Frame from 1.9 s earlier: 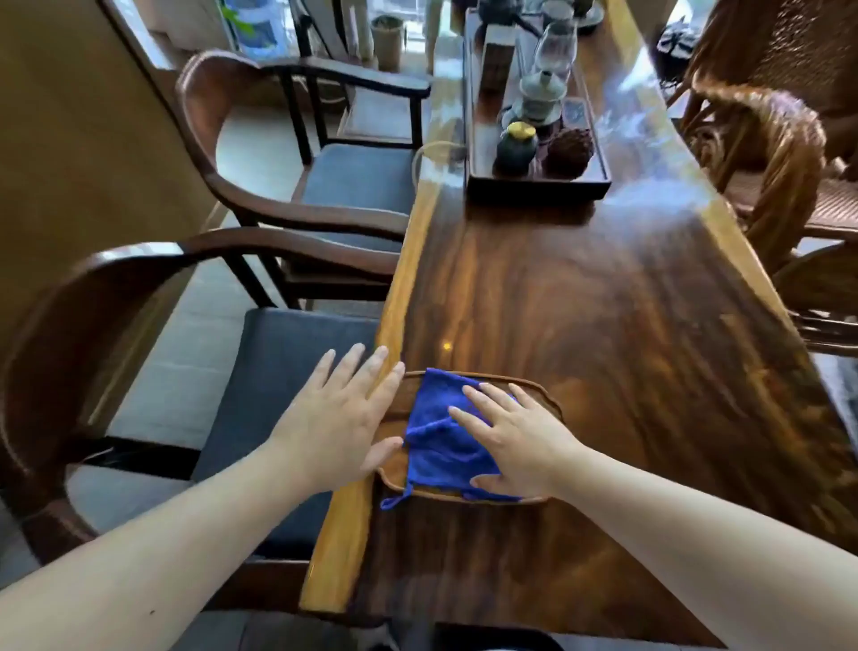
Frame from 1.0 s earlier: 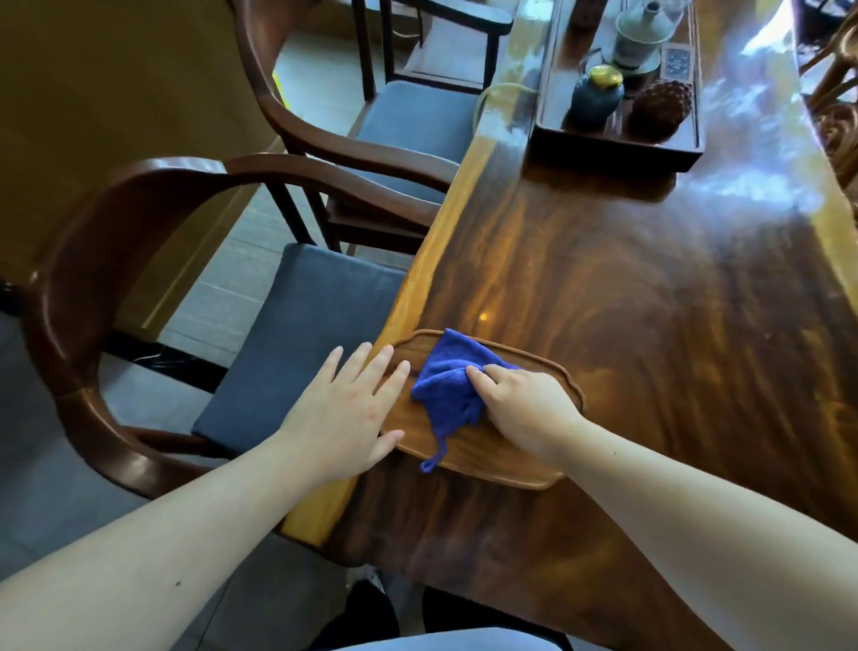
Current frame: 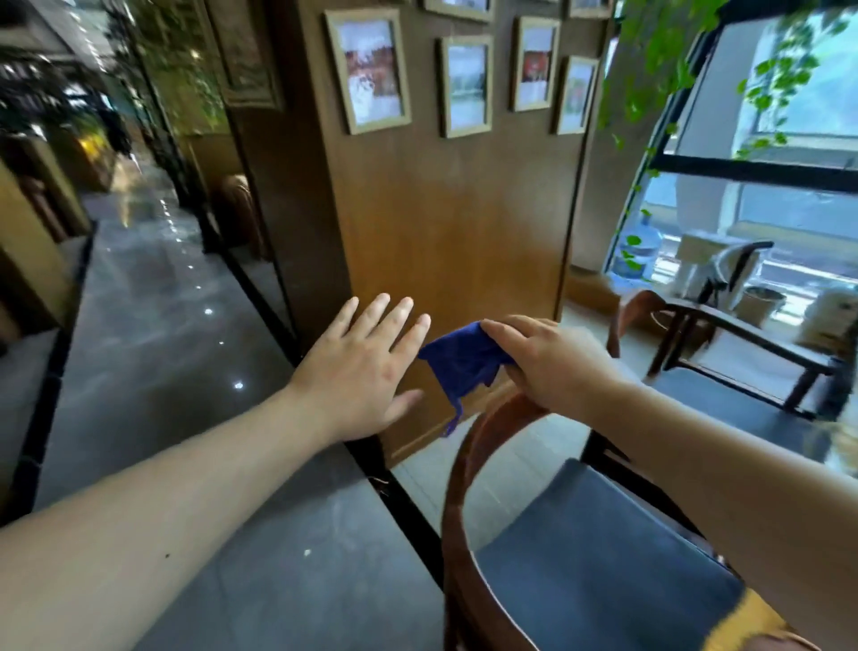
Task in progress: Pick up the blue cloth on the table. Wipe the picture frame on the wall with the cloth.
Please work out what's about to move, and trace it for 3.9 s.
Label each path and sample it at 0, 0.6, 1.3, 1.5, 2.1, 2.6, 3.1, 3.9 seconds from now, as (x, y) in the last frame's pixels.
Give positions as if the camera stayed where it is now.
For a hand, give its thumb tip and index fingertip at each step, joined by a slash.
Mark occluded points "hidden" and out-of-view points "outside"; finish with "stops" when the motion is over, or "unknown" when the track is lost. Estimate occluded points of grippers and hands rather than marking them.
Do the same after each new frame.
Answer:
blue cloth: (466, 358) (376, 236) (371, 140) (370, 123) (370, 49) (358, 90) (364, 49) (368, 51)
left hand: (422, 391)/(418, 315) (313, 251)/(311, 196) (325, 135)/(322, 95) (325, 120)/(320, 77) (356, 93)/(340, 32) (360, 99)/(337, 35) stops
right hand: (508, 363)/(487, 320) (399, 231)/(386, 200) (383, 136)/(378, 113) (381, 119)/(377, 98) (383, 52)/(381, 30) (368, 99)/(360, 73) (377, 56)/(370, 31) (381, 64)/(378, 36)

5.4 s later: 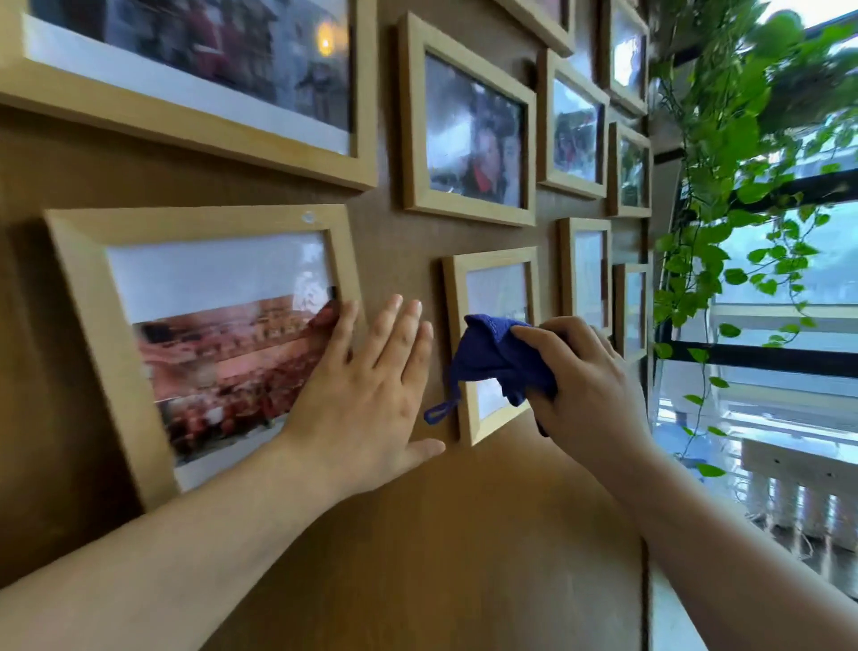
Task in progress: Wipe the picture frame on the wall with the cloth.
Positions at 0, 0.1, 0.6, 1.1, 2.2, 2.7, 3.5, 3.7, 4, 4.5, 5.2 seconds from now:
blue cloth: (497, 356) (514, 349) (484, 288) (489, 397) (498, 289) (499, 391) (539, 349) (568, 337) (595, 315) (590, 256) (579, 309)
left hand: (455, 430)/(422, 306) (477, 409)/(447, 296) (480, 370)/(444, 278) (458, 384)/(448, 280) (480, 387)/(451, 279) (477, 391)/(452, 287) (513, 387)/(488, 292) (563, 373)/(538, 286) (589, 350)/(571, 273) (596, 320)/(584, 249) (578, 333)/(567, 257)
right hand: (530, 372)/(522, 327) (536, 367)/(535, 324) (508, 297)/(501, 262) (496, 399)/(486, 379) (519, 299)/(518, 271) (513, 400)/(510, 373) (550, 363)/(551, 330) (580, 349)/(581, 317) (605, 323)/(607, 297) (599, 266)/(598, 241) (587, 308)/(581, 293)

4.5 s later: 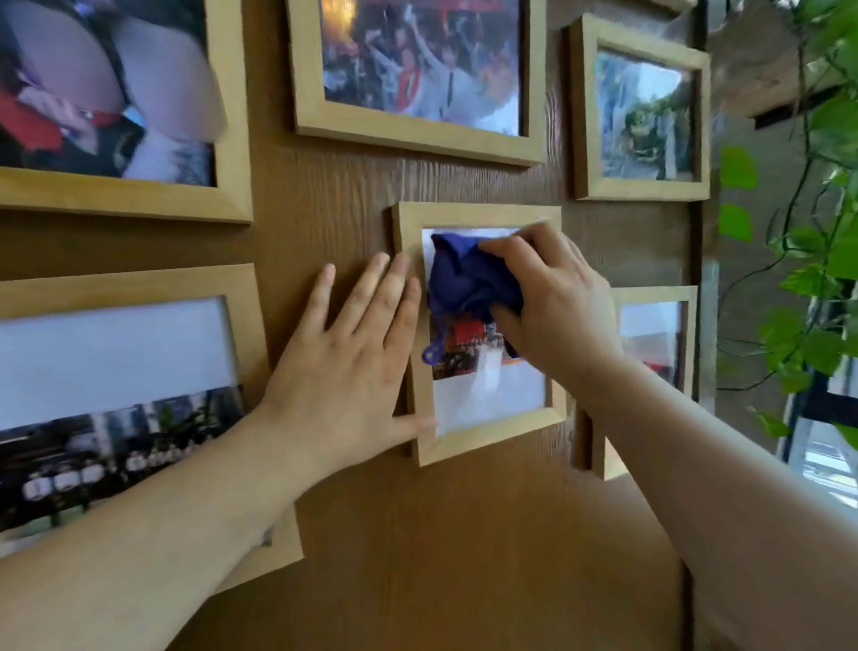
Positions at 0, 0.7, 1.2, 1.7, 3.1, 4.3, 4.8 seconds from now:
blue cloth: (472, 278) (457, 376) (483, 338) (501, 289) (674, 340) (653, 363) (654, 396)
left hand: (445, 412)/(407, 266) (435, 427)/(409, 280) (438, 429)/(409, 276) (440, 429)/(412, 275) (635, 398)/(615, 286) (630, 390)/(628, 287) (629, 392)/(627, 286)
right hand: (490, 298)/(490, 248) (477, 377)/(469, 345) (505, 350)/(502, 318) (521, 300)/(520, 265) (679, 355)/(683, 318) (659, 377)/(664, 346) (665, 414)/(665, 382)

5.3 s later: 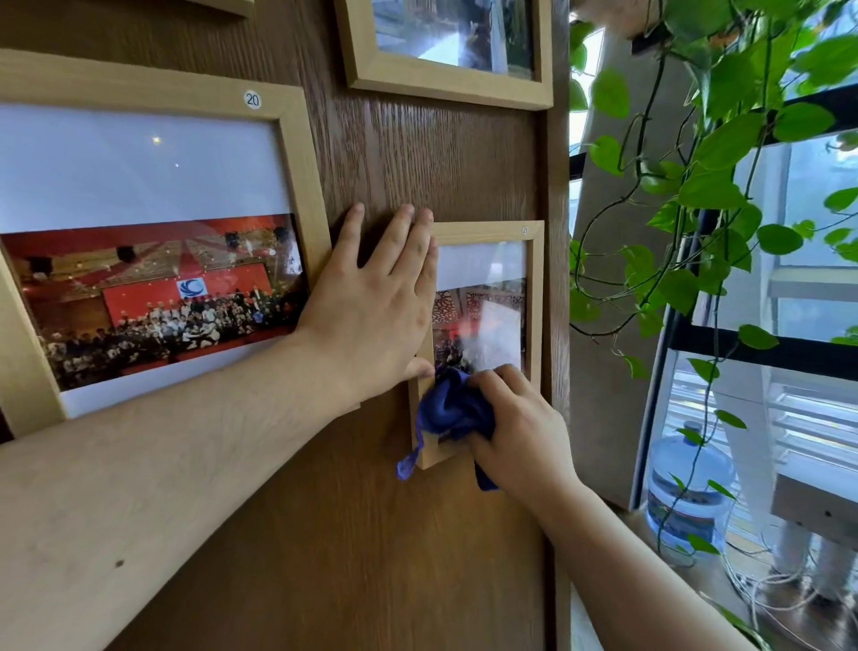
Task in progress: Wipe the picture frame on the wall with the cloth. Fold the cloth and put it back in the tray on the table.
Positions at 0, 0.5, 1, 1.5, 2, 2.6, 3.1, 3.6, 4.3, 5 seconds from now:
blue cloth: (453, 409) (501, 352) (379, 331) outside hidden hidden hidden hidden hidden hidden
left hand: (444, 360)/(430, 221) (444, 355)/(432, 219) (292, 392)/(248, 225) unknown
right hand: (469, 431)/(468, 388) (514, 369)/(516, 330) (385, 365)/(373, 295) outside unknown

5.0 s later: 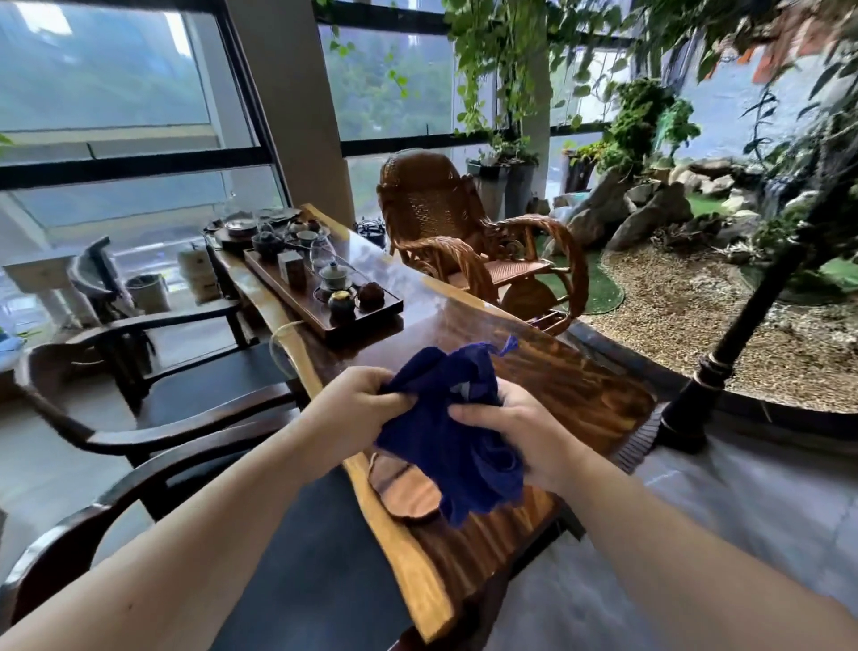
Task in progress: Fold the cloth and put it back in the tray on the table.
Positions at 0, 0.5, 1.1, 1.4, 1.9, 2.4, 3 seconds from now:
blue cloth: (449, 430) (456, 394) (441, 412) (436, 437) (434, 453) stops
left hand: (418, 397)/(428, 395) (439, 389)/(439, 393) (438, 419)/(417, 404) (427, 451)/(409, 429) (423, 470)/(395, 461) (427, 480)/(395, 457) (452, 475)/(425, 449)
right hand: (451, 414)/(437, 386) (449, 374)/(439, 370) (440, 384)/(430, 400) (455, 439)/(443, 428) (458, 453)/(457, 441) (463, 455)/(449, 432) (463, 465)/(433, 439)

